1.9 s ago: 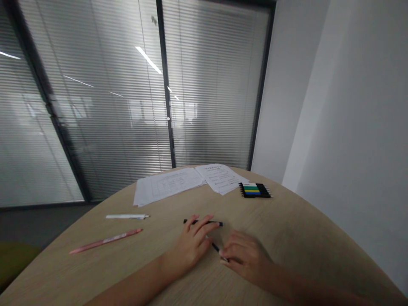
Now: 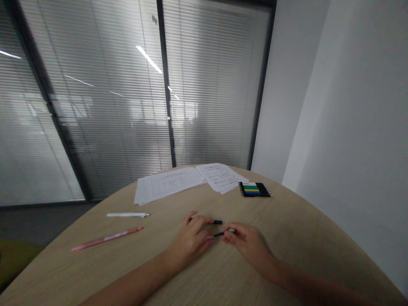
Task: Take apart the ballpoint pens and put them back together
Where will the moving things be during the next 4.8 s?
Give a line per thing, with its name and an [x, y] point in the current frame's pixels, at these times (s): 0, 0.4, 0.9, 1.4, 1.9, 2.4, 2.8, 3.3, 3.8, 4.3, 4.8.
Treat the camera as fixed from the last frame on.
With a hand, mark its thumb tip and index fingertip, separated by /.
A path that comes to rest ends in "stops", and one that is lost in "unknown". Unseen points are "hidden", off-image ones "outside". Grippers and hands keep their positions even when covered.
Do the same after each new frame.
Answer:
black ink refill with pen tip: [219, 235] [234, 209] [238, 206] [238, 205] [237, 204] [237, 205] [237, 205] [238, 205] [238, 205] [239, 205] [234, 210]
left hand: [211, 237]/[214, 236] [193, 220]/[197, 211] [197, 218]/[197, 220] [197, 217]/[197, 219] [197, 220]/[197, 220] [198, 221]/[197, 223] [198, 224]/[196, 226] stops
right hand: [224, 233]/[221, 236] [241, 204]/[240, 208] [247, 201]/[247, 204] [246, 200]/[247, 203] [245, 200]/[246, 202] [245, 201]/[246, 203] [245, 201]/[247, 203] [246, 201]/[247, 203] [247, 201]/[248, 203] [247, 201]/[248, 203] [242, 203]/[241, 206]

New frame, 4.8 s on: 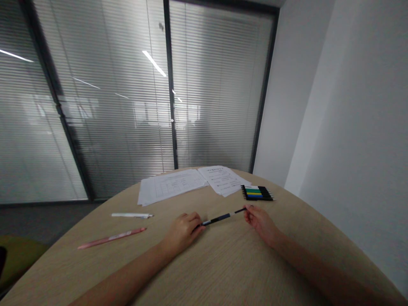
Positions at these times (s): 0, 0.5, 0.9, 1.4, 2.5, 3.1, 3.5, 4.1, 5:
right hand: [245, 206]/[244, 210] [232, 226]/[227, 220] [231, 231]/[225, 223] [230, 231]/[223, 229] [230, 228]/[233, 222] [231, 220]/[234, 231] [230, 224]/[231, 220] stops

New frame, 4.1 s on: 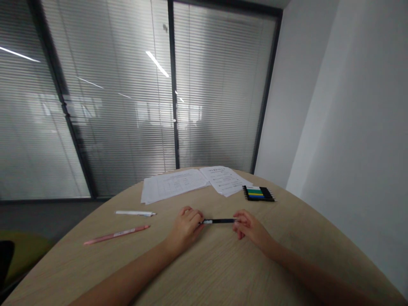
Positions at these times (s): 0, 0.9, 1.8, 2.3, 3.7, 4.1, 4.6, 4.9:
black ballpoint pen barrel: [217, 221] [218, 222] [218, 221] [220, 224] [219, 230] [220, 222] [244, 206] [256, 202]
left hand: [203, 222]/[203, 224] [203, 223]/[203, 225] [204, 223]/[204, 225] [207, 227]/[205, 230] [208, 229]/[208, 230] [204, 221]/[205, 223] stops
right hand: [234, 221]/[233, 219] [234, 223]/[234, 221] [236, 221]/[235, 221] [236, 220]/[235, 224] [231, 231]/[223, 229] [236, 222]/[230, 222] [258, 205]/[253, 206] [271, 202]/[264, 201]

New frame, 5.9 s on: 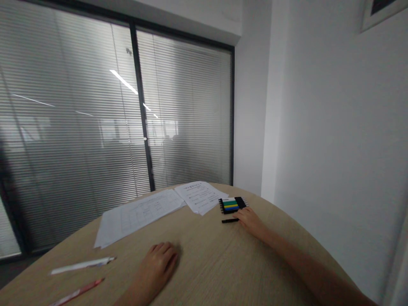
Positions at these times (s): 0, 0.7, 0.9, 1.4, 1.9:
black ballpoint pen barrel: [234, 220] [223, 228] [224, 227] [226, 223] [227, 221]
right hand: [239, 219]/[232, 218] [224, 227]/[219, 193] [225, 227]/[218, 194] [225, 218]/[224, 188] [225, 219]/[222, 192]

